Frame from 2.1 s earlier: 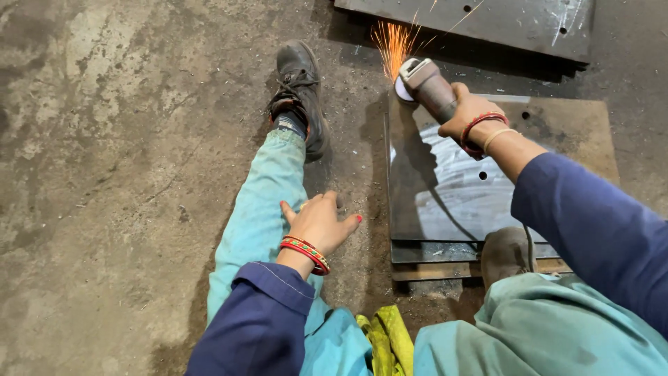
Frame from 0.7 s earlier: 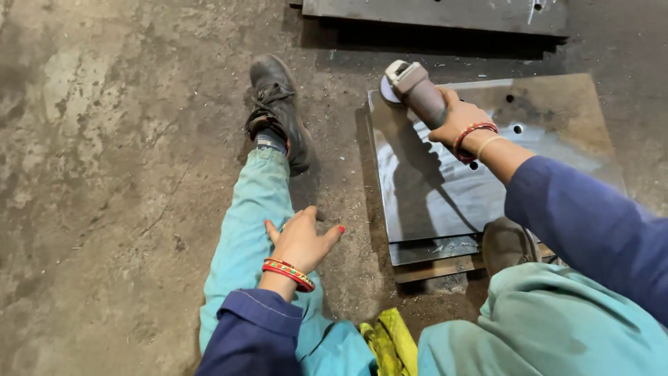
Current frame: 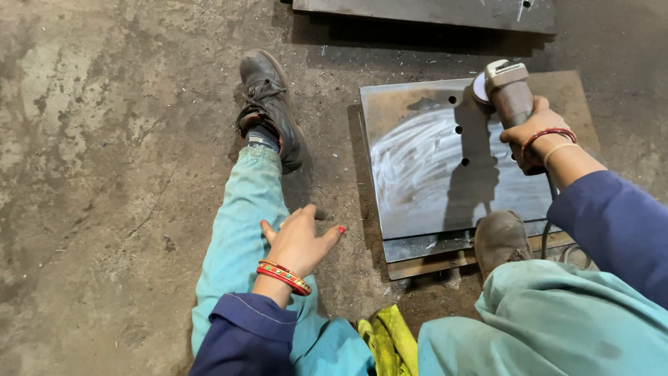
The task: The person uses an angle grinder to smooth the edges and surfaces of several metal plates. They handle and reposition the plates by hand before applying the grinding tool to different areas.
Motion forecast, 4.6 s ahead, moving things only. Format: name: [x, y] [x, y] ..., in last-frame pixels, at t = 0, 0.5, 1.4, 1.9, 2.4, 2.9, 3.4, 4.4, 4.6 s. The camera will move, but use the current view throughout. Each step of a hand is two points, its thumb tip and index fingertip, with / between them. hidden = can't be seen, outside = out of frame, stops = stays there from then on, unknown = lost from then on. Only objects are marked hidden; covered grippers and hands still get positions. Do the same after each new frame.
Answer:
corded angle grinder: [510, 96] [426, 89] [478, 92] [444, 102] [489, 104] [485, 103] [446, 113] [487, 127] [439, 135]
left hand: [338, 230]/[318, 220] [337, 227]/[313, 220] [340, 228]/[319, 217] [336, 227]/[313, 217] [338, 224]/[318, 212] [337, 223]/[316, 212] [340, 227]/[318, 216] [473, 180]/[464, 186] [453, 163]/[445, 181]
right hand: [503, 140]/[532, 102] [442, 133]/[450, 88] [484, 138]/[506, 95] [459, 148]/[470, 104] [490, 151]/[516, 108] [486, 149]/[510, 104] [458, 160]/[472, 112] [495, 177]/[513, 130] [469, 180]/[472, 133]

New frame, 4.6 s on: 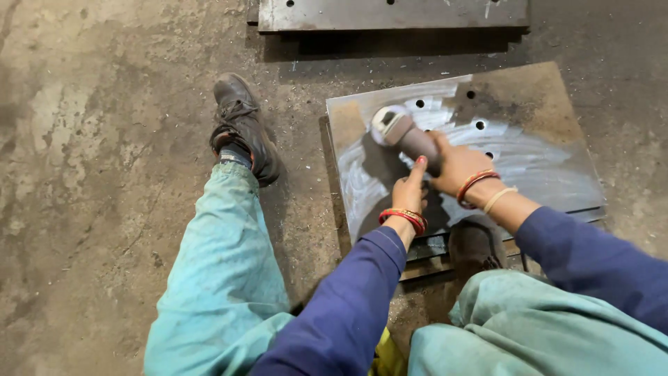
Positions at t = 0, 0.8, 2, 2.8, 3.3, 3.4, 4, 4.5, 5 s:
corded angle grinder: [405, 135] [412, 111] [378, 130] [389, 104] [359, 150] [363, 141] [364, 120] [367, 125] [378, 118]
left hand: [422, 161]/[421, 179] [435, 121]/[434, 138] [404, 143]/[403, 145] [414, 116]/[411, 127] [392, 157]/[390, 159] [394, 150]/[390, 152] [395, 130]/[391, 137] [398, 135]/[393, 139] [410, 129]/[405, 137]
right hand: [432, 179]/[434, 132] [434, 146]/[439, 111] [414, 170]/[413, 133] [418, 143]/[421, 113] [402, 184]/[392, 144] [402, 175]/[393, 137] [399, 154]/[394, 120] [402, 159]/[398, 124] [412, 153]/[411, 121]

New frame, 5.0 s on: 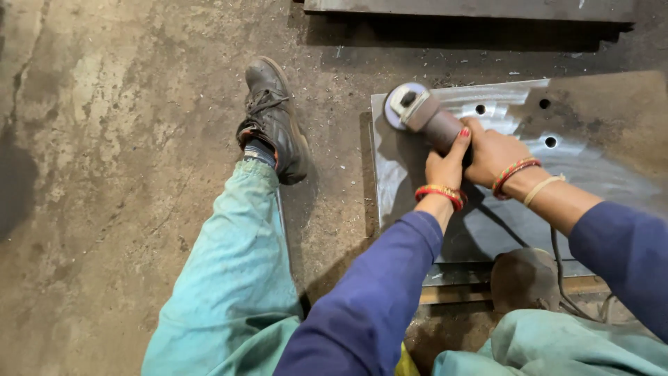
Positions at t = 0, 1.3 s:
corded angle grinder: [429, 118] [409, 171]
left hand: [465, 133]/[457, 139] [446, 180]/[440, 180]
right hand: [464, 160]/[466, 124] [458, 212]/[445, 164]

